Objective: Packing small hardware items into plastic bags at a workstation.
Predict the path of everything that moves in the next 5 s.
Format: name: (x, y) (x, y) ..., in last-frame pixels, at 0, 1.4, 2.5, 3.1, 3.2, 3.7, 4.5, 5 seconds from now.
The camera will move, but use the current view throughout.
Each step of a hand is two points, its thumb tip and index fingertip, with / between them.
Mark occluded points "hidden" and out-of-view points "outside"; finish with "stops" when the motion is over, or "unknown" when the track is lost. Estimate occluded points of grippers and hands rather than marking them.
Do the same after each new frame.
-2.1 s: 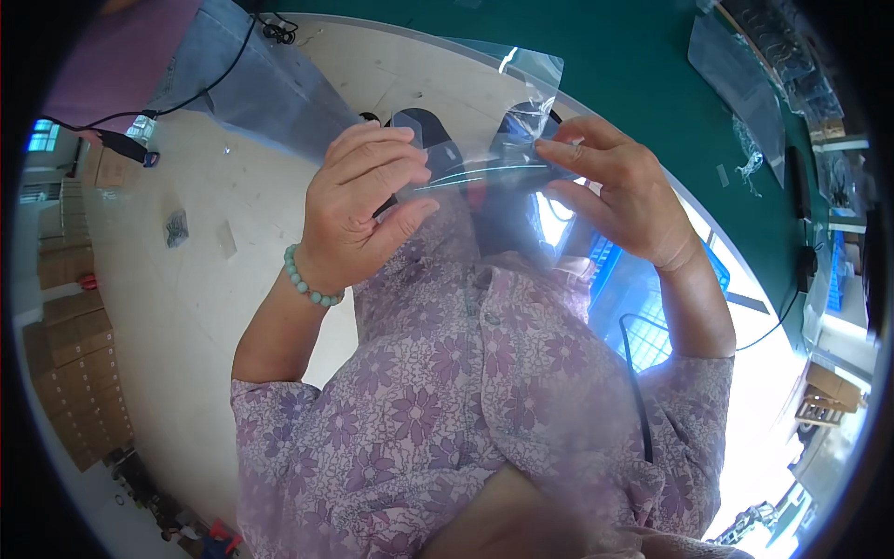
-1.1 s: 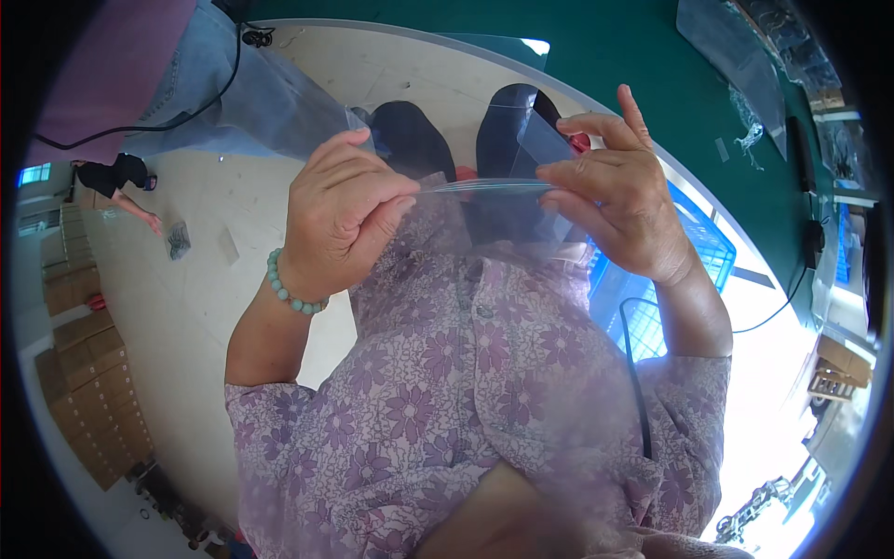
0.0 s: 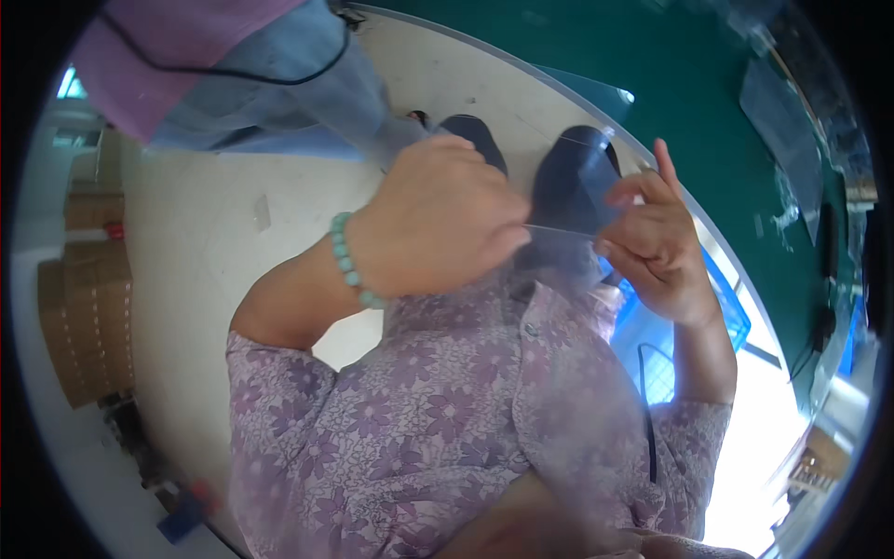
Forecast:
clear plastic folding box sheet: (545, 189) (563, 130) (546, 172) (543, 228) (522, 199) (501, 185) (486, 193) (488, 180)
left hand: (520, 243)/(503, 226) (619, 246)/(661, 235) (585, 203)/(586, 171) (496, 223)/(517, 217) (463, 208)/(485, 191) (422, 164)/(422, 107) (428, 241)/(421, 209) (435, 220)/(434, 193)
right hand: (605, 248)/(605, 251) (661, 132)/(656, 104) (609, 294)/(627, 154) (649, 260)/(648, 165) (624, 226)/(619, 162) (581, 210)/(572, 170) (541, 254)/(539, 198) (551, 233)/(543, 187)

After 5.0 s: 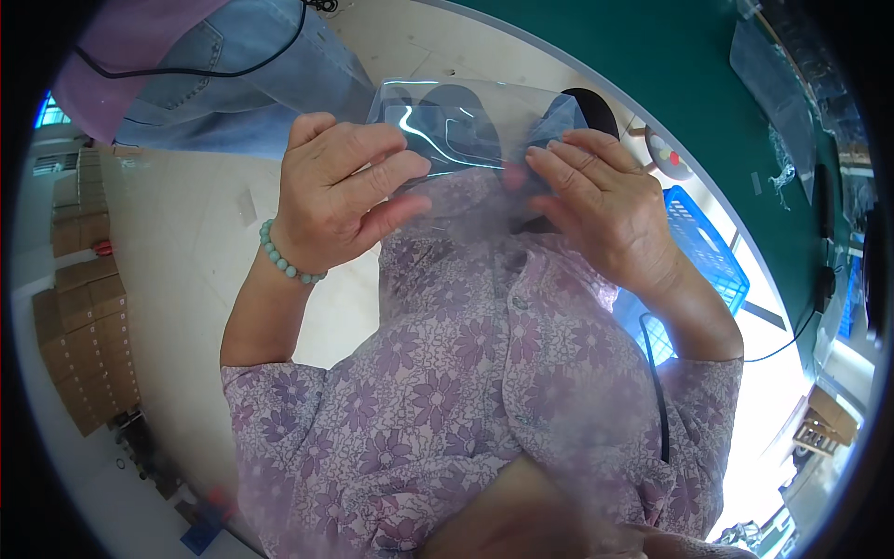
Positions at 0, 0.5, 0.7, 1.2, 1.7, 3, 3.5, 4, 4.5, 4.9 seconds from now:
clear plastic folding box sheet: (475, 151) (475, 146) (474, 140) (505, 145) (515, 155) (524, 147) (550, 172) (536, 165) (519, 138) (485, 151)
left hand: (421, 198)/(417, 169) (418, 196)/(411, 183) (427, 195)/(418, 181) (469, 194)/(448, 187) (462, 207)/(461, 197) (468, 157)/(492, 129) (469, 181)/(526, 161) (453, 127)/(494, 65) (480, 85)/(489, 43) (389, 136)/(388, 123)
right hand: (546, 204)/(535, 154) (547, 200)/(548, 175) (554, 194)/(552, 181) (571, 177)/(559, 157) (586, 204)/(573, 190) (588, 184)/(564, 157) (568, 160)/(562, 91) (595, 114)/(583, 107) (545, 145)/(554, 60) (582, 117)/(568, 69)

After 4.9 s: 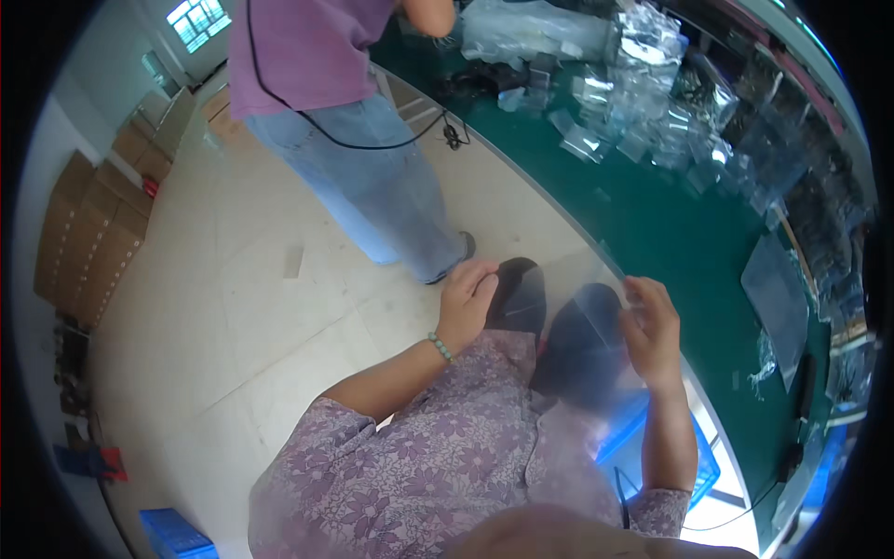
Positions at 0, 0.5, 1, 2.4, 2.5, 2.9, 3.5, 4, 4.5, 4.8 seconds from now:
clear plastic folding box sheet: (559, 321) (631, 286) (606, 312) (621, 308) (622, 305) (615, 306) (616, 318) (620, 339) (655, 340) (720, 435)
left hand: (493, 283)/(494, 272) (511, 322)/(540, 317) (629, 346)/(652, 314) (647, 328)/(656, 300) (649, 319)/(651, 288) (647, 318)/(648, 288) (645, 331)/(654, 313) (651, 349)/(660, 327) (656, 331)/(661, 313) (711, 379)/(715, 387)
right hand: (629, 315)/(632, 282) (688, 291)/(684, 258) (638, 329)/(651, 286) (689, 329)/(681, 324) (687, 325)/(679, 320) (669, 321)/(667, 310) (672, 346)/(670, 316) (661, 356)/(673, 345) (644, 410)/(677, 371) (700, 489)/(740, 476)

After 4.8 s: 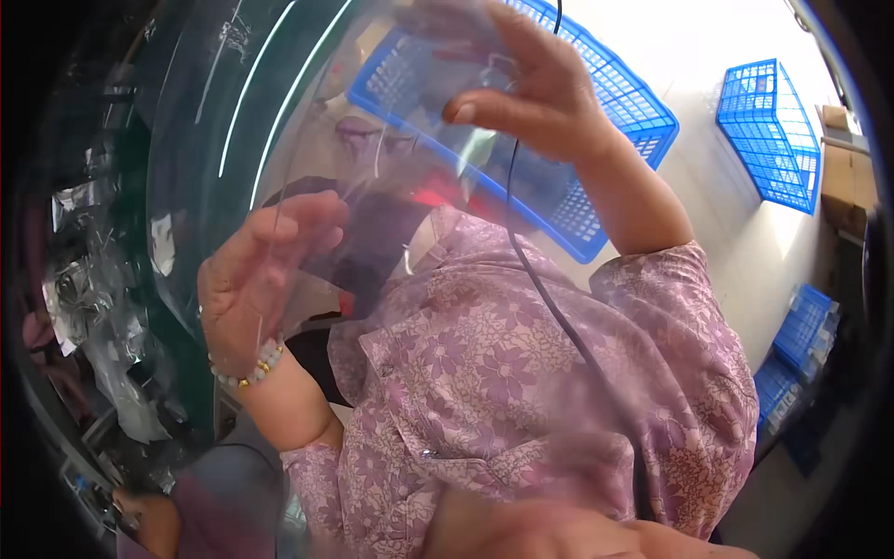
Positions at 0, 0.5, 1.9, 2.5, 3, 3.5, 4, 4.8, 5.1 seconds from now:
clear plastic folding box sheet: (328, 154) (574, 142) (517, 125) hidden hidden hidden hidden hidden hidden
clear plastic folding box sheet: (188, 32) (188, 32) (188, 32) (178, 36) (189, 35) (171, 32) (161, 200) (147, 209) (182, 209)
left hand: (240, 273)/(257, 216) (199, 203)/(215, 174) (181, 139)/(172, 117) (188, 105)/(189, 103) (178, 83)/(190, 79) (134, 79)/(143, 69) (190, 249)/(188, 244) (185, 304)/(185, 291) (215, 311)/(212, 305)
right hand: (467, 116)/(433, 3) (621, 128)/(604, 128) (541, 111)/(529, 123) (521, 123)/(510, 130) (592, 94)/(589, 100) (677, 72)/(687, 68) outside (207, 21)/(215, 36) (198, 42)/(214, 61)

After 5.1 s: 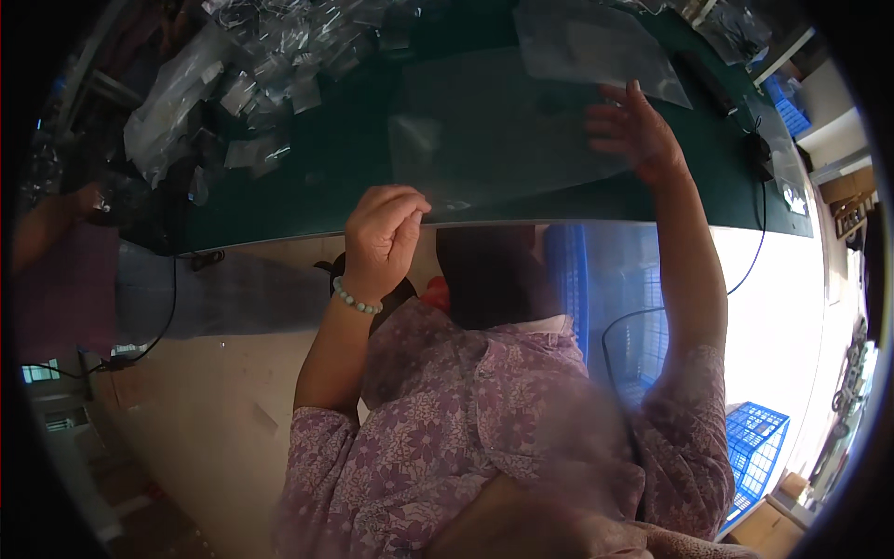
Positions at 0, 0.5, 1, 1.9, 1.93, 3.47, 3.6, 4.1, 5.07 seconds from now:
clear plastic folding box sheet: (503, 129) (464, 112) (445, 89) (460, 178) (464, 180) (464, 103) (465, 110) (468, 126) (492, 136)
left hand: (410, 206)/(415, 199) (399, 123)/(374, 109) (366, 81)/(333, 51) (398, 197)/(396, 180) (397, 215)/(399, 197) (416, 180)/(429, 180) (415, 175)/(427, 171) (382, 161)/(392, 174) (413, 145)/(386, 132)
right hand: (630, 83)/(596, 89) (605, 91)/(593, 92) (613, 166)/(604, 158) (591, 188)/(588, 180) (590, 182)/(584, 174) (514, 106)/(516, 65) (513, 104)/(518, 68) (509, 91)/(518, 64) (566, 155)/(562, 149)

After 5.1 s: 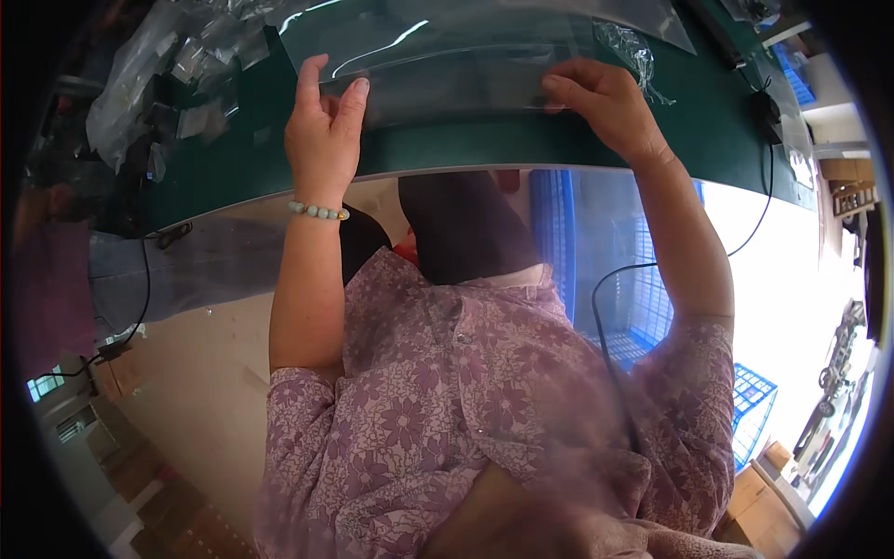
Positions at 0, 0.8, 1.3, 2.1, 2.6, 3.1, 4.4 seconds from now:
clear plastic folding box sheet: (447, 63) (440, 67) (444, 66) (429, 77) (433, 84) (444, 86) (386, 92)
left hand: (363, 82)/(336, 72) (483, 160)/(477, 114) (493, 176)/(473, 105) (496, 176)/(504, 134) (495, 209)/(510, 166) (495, 213)/(512, 172) (489, 236)/(506, 146)
right hand: (541, 84)/(538, 80) (534, 63)/(546, 79) (563, 76)/(560, 58) (402, 48)/(414, 2) (393, 42)/(411, 9) (392, 39)/(395, 12) (410, 15)/outside

